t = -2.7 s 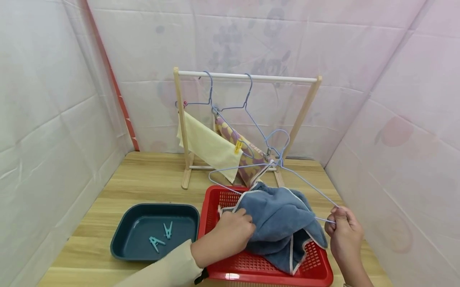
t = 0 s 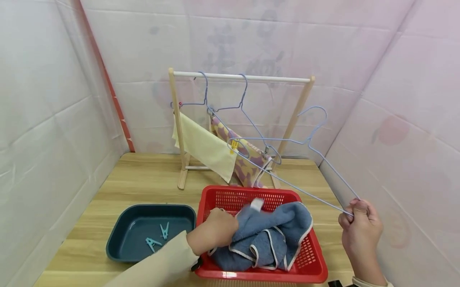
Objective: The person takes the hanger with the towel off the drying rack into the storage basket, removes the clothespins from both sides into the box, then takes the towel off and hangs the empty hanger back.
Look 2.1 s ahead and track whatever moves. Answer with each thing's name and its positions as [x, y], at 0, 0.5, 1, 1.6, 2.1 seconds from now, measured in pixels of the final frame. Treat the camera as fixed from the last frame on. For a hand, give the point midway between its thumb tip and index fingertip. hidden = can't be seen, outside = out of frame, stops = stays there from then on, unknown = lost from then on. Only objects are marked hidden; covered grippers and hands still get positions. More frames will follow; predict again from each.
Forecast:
blue towel with white trim: [266, 234] [260, 237] [256, 236] stops
blue wire hanger: [308, 144] [314, 143] [335, 141] [354, 134] [340, 134]
left hand: [237, 236] [236, 234] [224, 188] [204, 127] [191, 95]
right hand: [368, 203] [374, 205] [392, 209] [401, 204] [398, 201]

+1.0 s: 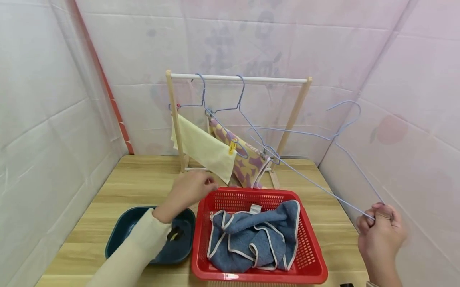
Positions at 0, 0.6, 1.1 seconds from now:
blue wire hanger: [333, 140] [352, 133] [338, 134]
left hand: [223, 189] [202, 128] [189, 97]
right hand: [391, 208] [400, 202] [397, 200]

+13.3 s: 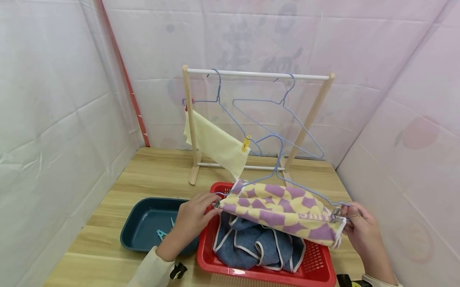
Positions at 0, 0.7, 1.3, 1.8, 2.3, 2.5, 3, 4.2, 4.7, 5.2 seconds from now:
blue wire hanger: [275, 175] [271, 179] [274, 178] [269, 182] stops
grey clothespin: [216, 205] [211, 207] [203, 207] [205, 203] [177, 214] [174, 221] [175, 224] [175, 239] stops
grey clothespin: [336, 214] [332, 215] [332, 216] [327, 216] [326, 218] [327, 218] [327, 221] stops
left hand: [228, 208] [225, 210] [222, 211] [217, 207] [190, 217] [187, 223] [185, 235] [191, 221] [227, 213] [260, 210]
right hand: [359, 214] [354, 216] [355, 217] [349, 217] [348, 218] [348, 219] [350, 220] stops

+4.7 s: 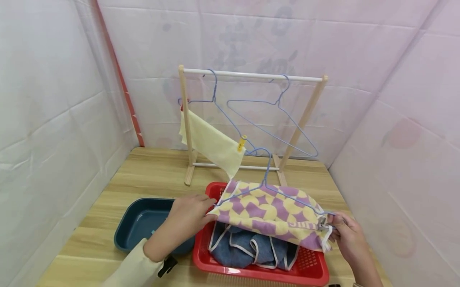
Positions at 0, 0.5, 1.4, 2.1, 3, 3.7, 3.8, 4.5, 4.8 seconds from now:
purple and yellow patterned towel: [270, 213] [274, 214] [257, 202] [262, 206] [262, 207] [261, 207] [261, 207] [293, 222] [285, 217]
grey clothespin: [322, 225] [321, 224] [321, 224] [320, 220] [324, 224] [324, 221] [324, 220] [307, 202] [284, 197]
left hand: [222, 214] [255, 211] [308, 229] [327, 240] [333, 231] [337, 231] [337, 231] [319, 209] [298, 201]

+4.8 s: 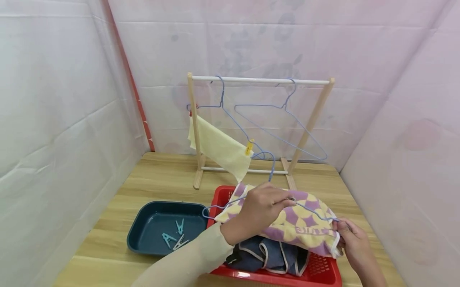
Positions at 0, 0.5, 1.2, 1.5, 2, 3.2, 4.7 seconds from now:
purple and yellow patterned towel: [293, 220] [281, 217] [278, 217] [278, 218] [277, 218] [280, 216] [283, 216]
grey clothespin: [291, 199] [251, 190] [182, 209] [182, 218] [186, 232] hidden [186, 232]
left hand: [306, 203] [261, 193] [193, 211] [192, 222] [191, 228] [237, 212] [279, 236]

